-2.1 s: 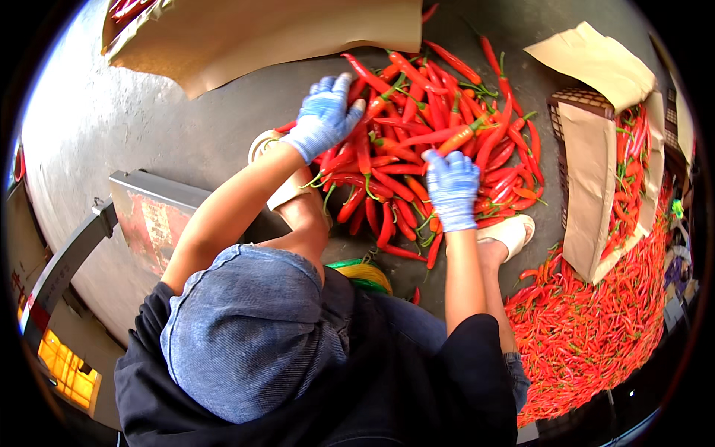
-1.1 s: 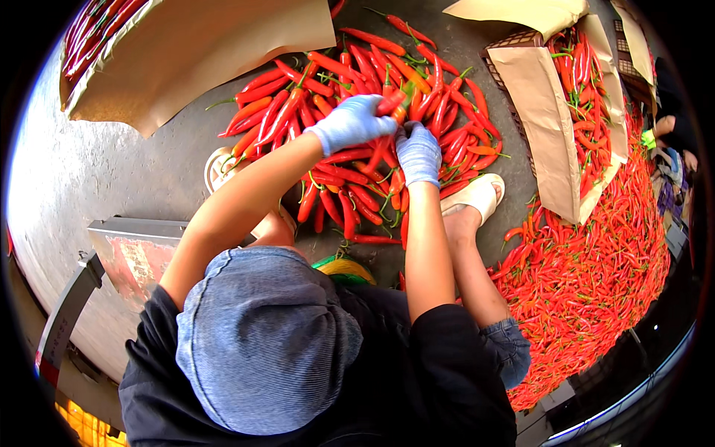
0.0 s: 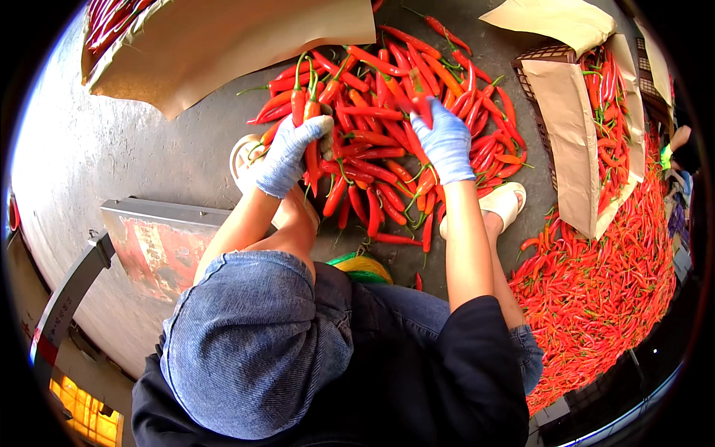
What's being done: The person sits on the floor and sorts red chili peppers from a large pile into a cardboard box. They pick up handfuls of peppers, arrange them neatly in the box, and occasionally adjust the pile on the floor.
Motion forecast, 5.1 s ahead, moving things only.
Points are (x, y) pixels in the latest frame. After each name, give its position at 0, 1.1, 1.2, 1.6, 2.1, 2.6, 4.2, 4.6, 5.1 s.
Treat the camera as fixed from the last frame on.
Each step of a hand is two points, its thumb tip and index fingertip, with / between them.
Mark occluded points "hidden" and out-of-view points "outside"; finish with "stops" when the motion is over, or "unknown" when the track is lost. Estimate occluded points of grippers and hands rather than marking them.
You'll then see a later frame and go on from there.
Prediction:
large bunch of red chili peppers: (307, 117) (267, 136) (262, 135) (341, 97) (278, 104) (258, 25) (305, 85) (295, 105) (305, 131)
left hand: (328, 119)/(330, 114) (281, 134)/(290, 121) (270, 133)/(279, 120) (339, 122)/(326, 87) (299, 112)/(288, 79) (274, 35)/(252, 10) (312, 73)/(323, 67) (290, 96)/(311, 91) (300, 126)/(317, 117)
right hand: (411, 121)/(419, 105) (380, 120)/(393, 118) (378, 121)/(393, 124) (387, 71)/(396, 63) (372, 142)/(376, 113) (409, 57)/(409, 45) (430, 152)/(425, 106) (487, 174)/(483, 163) (458, 166)/(471, 151)

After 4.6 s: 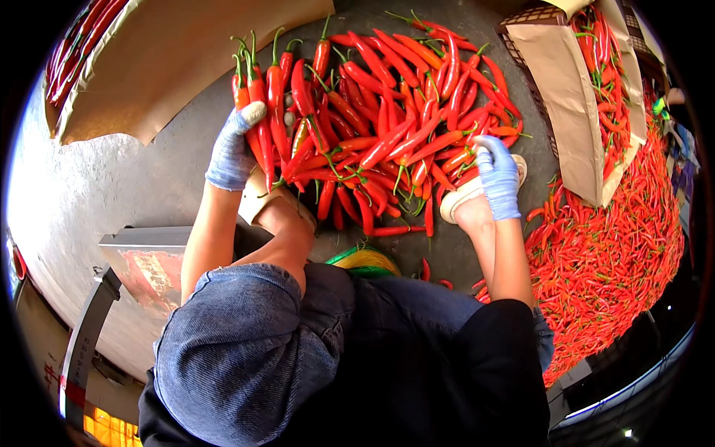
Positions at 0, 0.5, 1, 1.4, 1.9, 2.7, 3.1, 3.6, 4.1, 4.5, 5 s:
large bunch of red chili peppers: (263, 112) (278, 137) (269, 141) (278, 141) (278, 134) (287, 118) (277, 114) (275, 114) (270, 107) (264, 111) (239, 115)
left hand: (255, 105)/(278, 93) (271, 134)/(290, 119) (271, 137)/(287, 122) (278, 135)/(292, 120) (282, 138)/(297, 117) (278, 128)/(304, 99) (264, 123)/(294, 104) (265, 123)/(291, 106) (254, 116)/(277, 92) (250, 117)/(274, 97) (226, 117)/(258, 99)
right hand: (480, 149)/(475, 138) (449, 145)/(461, 128) (397, 111)/(412, 92) (377, 115)/(390, 106) (474, 126)/(473, 117) (357, 82)/(335, 74) (409, 71)/(427, 47) (381, 80)/(410, 45) (368, 86)/(384, 60) (446, 114)/(471, 95) (349, 27)/(369, 18)

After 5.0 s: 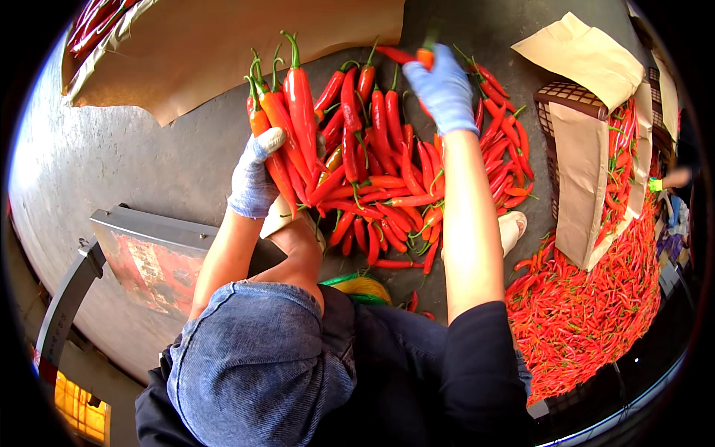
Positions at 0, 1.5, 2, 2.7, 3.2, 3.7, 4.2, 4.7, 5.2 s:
large bunch of red chili peppers: (285, 129) (312, 137) (305, 140) (310, 138) (311, 138) (327, 146) (349, 135) (389, 139) (327, 142)
small bunch of red-orange chili peppers: (426, 58) (472, 159) (450, 168) (441, 89) (523, 106) (472, 114) (508, 207) (417, 201) (404, 185)
left hand: (275, 131)/(304, 113) (305, 153)/(319, 121) (299, 157)/(315, 128) (301, 154)/(315, 123) (306, 154)/(319, 124) (328, 158)/(338, 128) (350, 154)/(360, 121) (402, 178)/(377, 113) (340, 166)/(340, 107)
right hand: (410, 62)/(428, 57) (458, 158)/(467, 151) (454, 182)/(455, 152) (441, 107)/(436, 84) (515, 112)/(531, 91) (471, 123)/(484, 96) (509, 179)/(502, 155) (418, 168)/(436, 140) (432, 142)/(425, 134)

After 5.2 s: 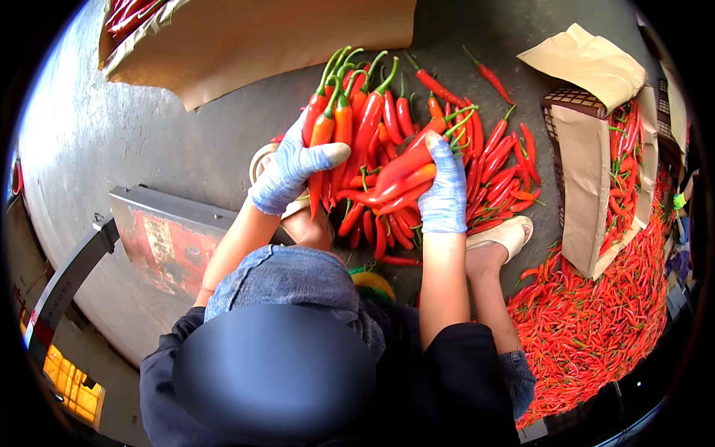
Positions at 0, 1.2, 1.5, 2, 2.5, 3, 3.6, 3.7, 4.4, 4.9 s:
large bunch of red chili peppers: (338, 129) (433, 48) (441, 35) outside outside outside hidden hidden outside outside
small bunch of red-orange chili peppers: (408, 173) (459, 61) (467, 44) (495, 14) hidden hidden hidden hidden hidden hidden
left hand: (348, 147)/(352, 101) (443, 74)/(439, 24) (462, 60)/(451, 36) (409, 2)/outside outside outside unknown
right hand: (435, 136)/(429, 131) (498, 55)/(466, 25) (451, 48)/(478, 28) (477, 18)/(481, 1) unknown

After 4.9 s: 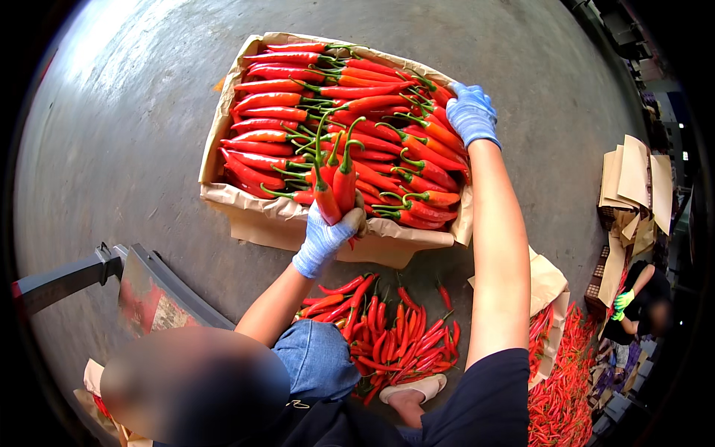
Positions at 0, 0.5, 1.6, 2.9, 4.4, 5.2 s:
large bunch of red chili peppers: (335, 188) (338, 222) hidden hidden hidden hidden
left hand: (359, 215)/(352, 175) (372, 254)/(370, 214) (369, 126)/(371, 101) (378, 114)/(377, 86) unknown
right hand: (456, 96)/(455, 82) (349, 254)/(372, 213) (420, 106)/(429, 89) (439, 165)/(444, 154) (451, 271)/(467, 252) (441, 356)/(447, 347)

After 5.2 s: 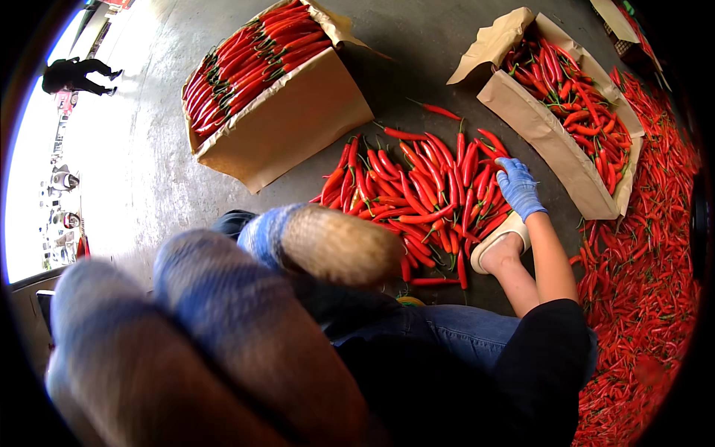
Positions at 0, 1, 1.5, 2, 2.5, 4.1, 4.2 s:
handful of red chili peppers: hidden (410, 109) (402, 136) (386, 224) (376, 210) (277, 286) (278, 288)
left hand: (129, 411)/(56, 237) (331, 239)/(326, 224) (355, 229)/(351, 214) (361, 209)/(377, 209) (390, 207)/(395, 203) (276, 270)/(291, 253) (276, 272)/(291, 254)
right hand: (498, 172)/(497, 159) (407, 117)/(407, 109) (409, 143)/(412, 134) (379, 233)/(378, 219) (399, 201)/(385, 199) (219, 186)/(224, 175) (216, 183)/(220, 172)

